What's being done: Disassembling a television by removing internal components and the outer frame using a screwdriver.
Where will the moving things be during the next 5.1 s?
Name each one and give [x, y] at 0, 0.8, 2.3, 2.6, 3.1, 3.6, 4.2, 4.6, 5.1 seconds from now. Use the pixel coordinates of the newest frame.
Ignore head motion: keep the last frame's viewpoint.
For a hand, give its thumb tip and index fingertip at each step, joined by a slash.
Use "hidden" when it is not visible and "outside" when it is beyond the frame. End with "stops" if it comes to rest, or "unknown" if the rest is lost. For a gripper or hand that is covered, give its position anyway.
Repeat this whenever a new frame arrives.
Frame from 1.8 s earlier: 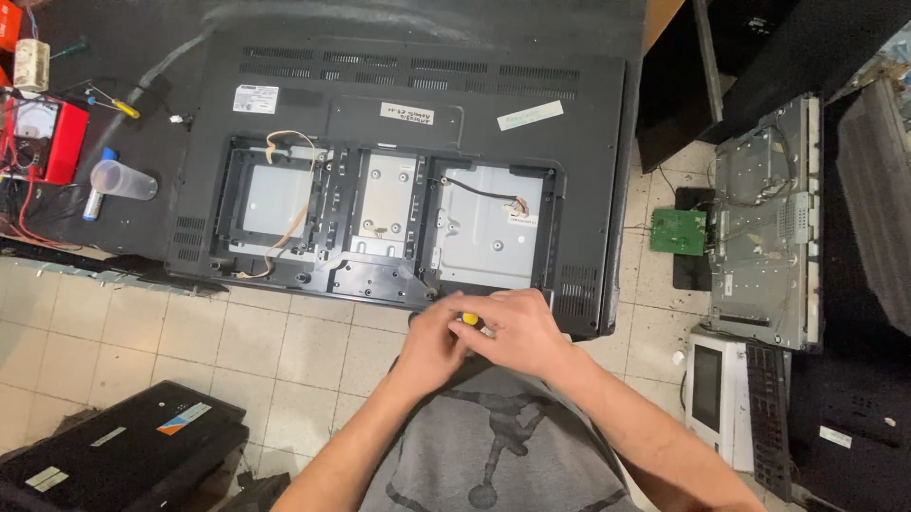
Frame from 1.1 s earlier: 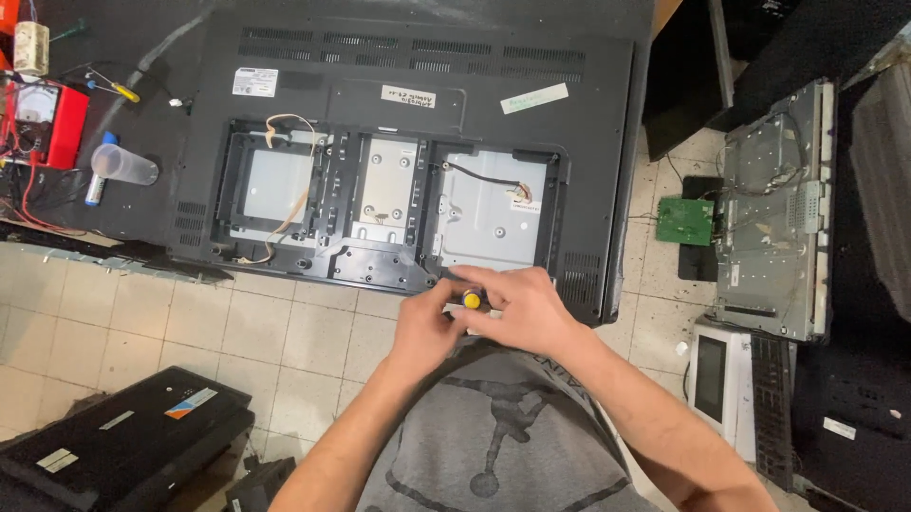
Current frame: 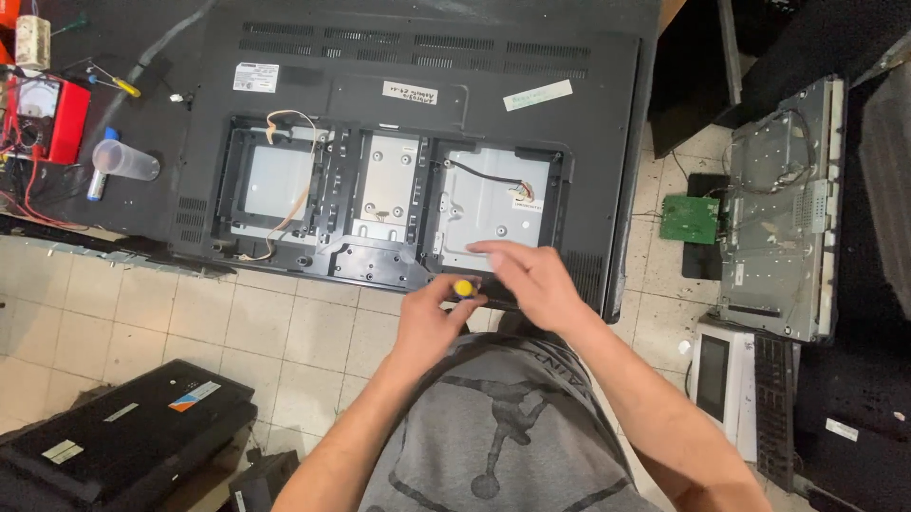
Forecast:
blue and yellow screwdriver: [464, 289] [301, 300] [312, 198] [253, 206] [190, 225] [53, 243] [65, 200] [67, 215] [178, 218]
black plastic TV back cover: [404, 156] [404, 156] [397, 114] [444, 101] [462, 95] [519, 81] [522, 85] [533, 81] [541, 86]
beige cable with black button strip: [306, 185] [306, 185] [306, 185] [306, 185] [259, 194] [128, 245] [141, 206] [142, 216] [214, 234]
left hand: [481, 301]/[472, 287] [291, 257]/[307, 285] [324, 202]/[297, 211] [274, 192]/[261, 180] [215, 215]/[220, 211] [109, 235]/[111, 234] [118, 191]/[120, 197] [111, 203]/[117, 203] [203, 229]/[216, 202]
right hand: [491, 270]/[468, 251] [534, 215]/[529, 219] [418, 200]/[432, 235] [442, 204]/[456, 237] [465, 202]/[472, 245] [501, 196]/[508, 229] [509, 205]/[521, 238] [538, 197]/[538, 240] [536, 210]/[535, 244]

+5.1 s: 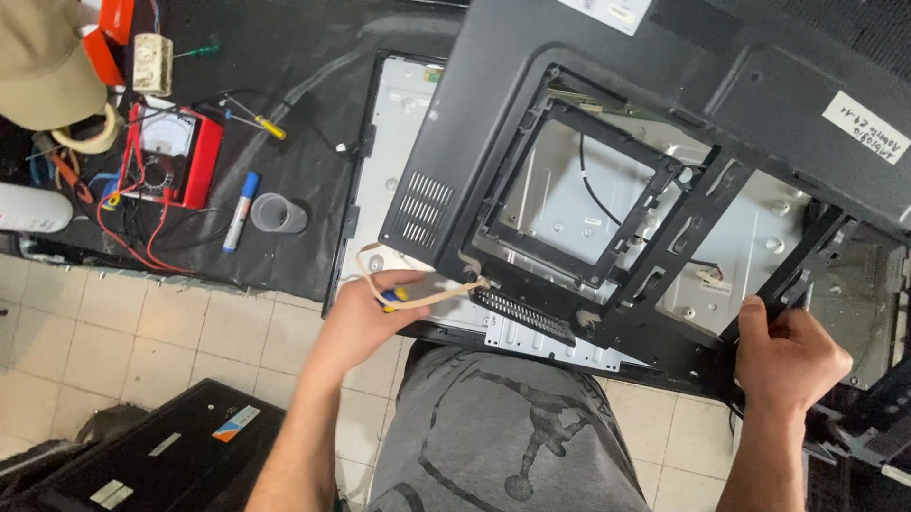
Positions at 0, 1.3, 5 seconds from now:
black plastic TV back cover: [762, 171] [823, 134] hidden
beige cable with black button strip: [399, 303] [425, 333] hidden
left hand: [427, 312]/[425, 277] [478, 310]/[478, 304] unknown
right hand: [761, 301]/[762, 338] [823, 307]/[827, 360] unknown

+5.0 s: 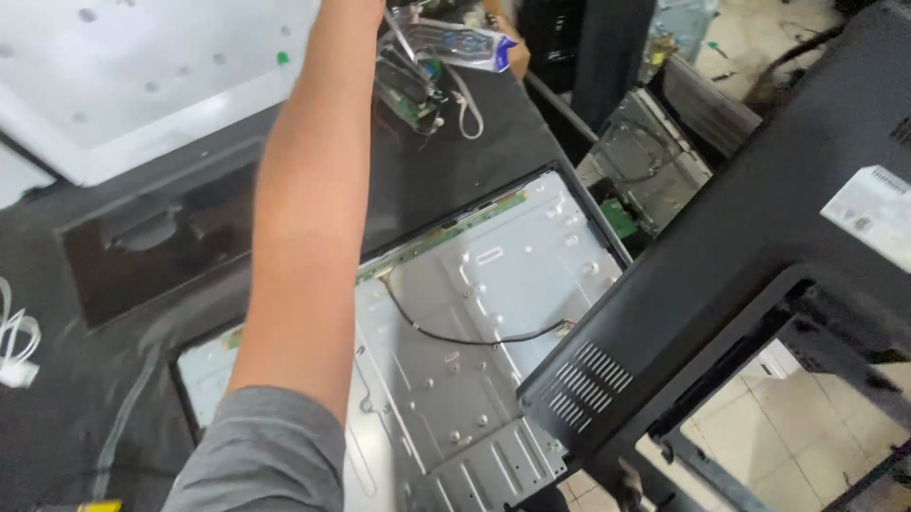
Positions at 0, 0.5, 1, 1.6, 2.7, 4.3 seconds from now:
blue and yellow screwdriver: hidden hidden [408, 387] outside outside hidden
black plastic TV back cover: hidden hidden [772, 408] [530, 446] outside hidden

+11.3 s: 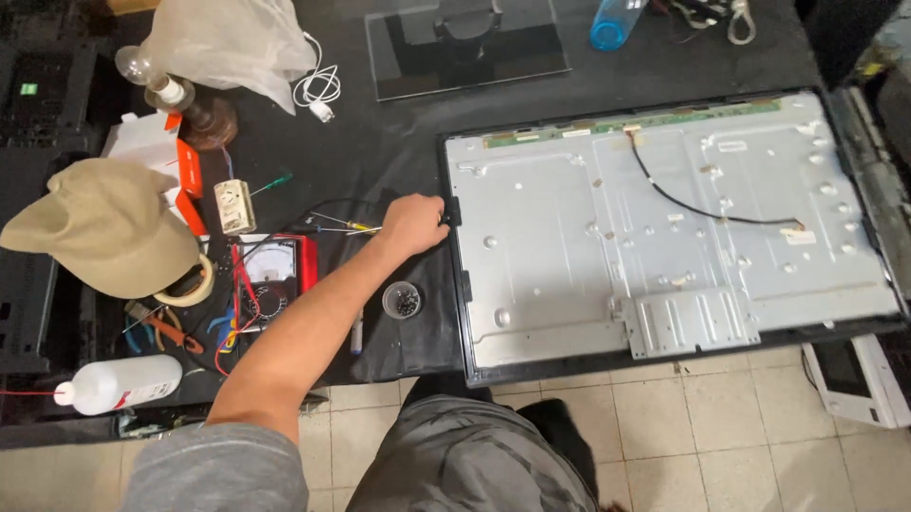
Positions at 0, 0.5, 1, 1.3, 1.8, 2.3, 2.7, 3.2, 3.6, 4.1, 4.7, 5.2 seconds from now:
blue and yellow screwdriver: hidden [329, 198] [459, 417] [425, 420] [417, 439] [453, 400] [467, 387] [471, 396] [487, 404] [490, 402] [478, 399] [441, 382]
TV panel with silver metal chassis: [662, 228] [662, 228] [662, 228] [662, 228] [662, 228] [654, 222] [661, 224] [681, 230] [677, 227] [674, 224] [694, 228] [687, 237]
black cord with white plug: [443, 220] [371, 152] stops
left hand: [444, 228]/[434, 217] [346, 204]/[319, 181] [409, 391]/[426, 386] [381, 411]/[406, 420] [432, 395]/[434, 400] [473, 386]/[472, 374] [494, 381]/[480, 361] [504, 387]/[496, 363] [499, 384]/[495, 357] [511, 391]/[518, 363] [506, 377]/[509, 365] [448, 377]/[429, 360]

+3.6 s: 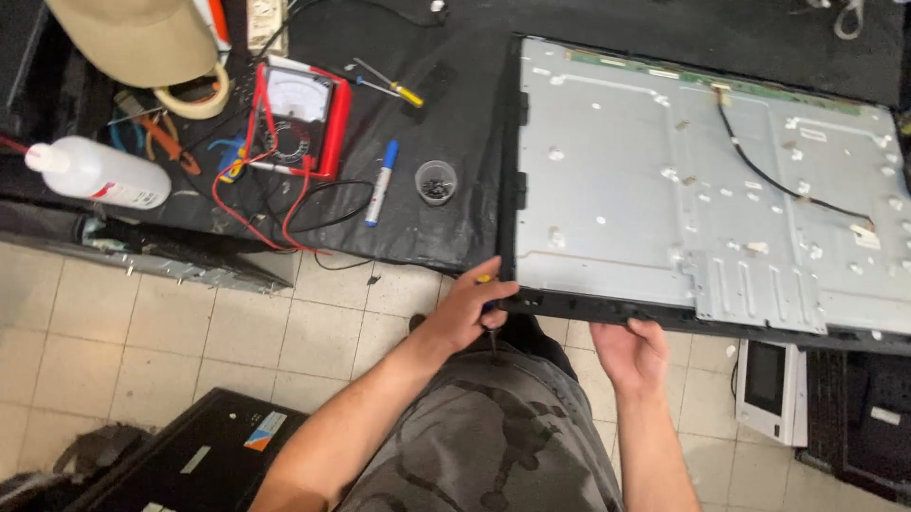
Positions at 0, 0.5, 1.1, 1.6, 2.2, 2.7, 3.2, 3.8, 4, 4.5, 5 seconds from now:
blue and yellow screwdriver: [488, 302] [494, 299] [490, 288] [444, 272] [390, 226] [404, 212] [659, 101] [676, 112] stops
TV panel with silver metal chassis: [719, 192] [717, 189] [733, 200] [718, 209] [665, 220] [683, 206] stops
left hand: [509, 284]/[507, 262] [520, 293]/[533, 270] [525, 276]/[527, 268] [453, 269]/[437, 249] [398, 231]/[384, 210] [432, 209]/[413, 190] [676, 106]/[668, 82] [691, 117]/[676, 95] [687, 119]/[674, 95] [689, 119]/[677, 93] [675, 124]/[672, 94]
right hand: [626, 322]/[635, 287] [638, 329]/[651, 295] [650, 323]/[637, 338] [667, 332]/[637, 334] [593, 330]/[602, 342] [678, 290]/[664, 291] [706, 97]/[727, 100] [709, 98]/[727, 99] [708, 99]/[724, 103] [710, 97]/[731, 100] [713, 95]/[731, 101]

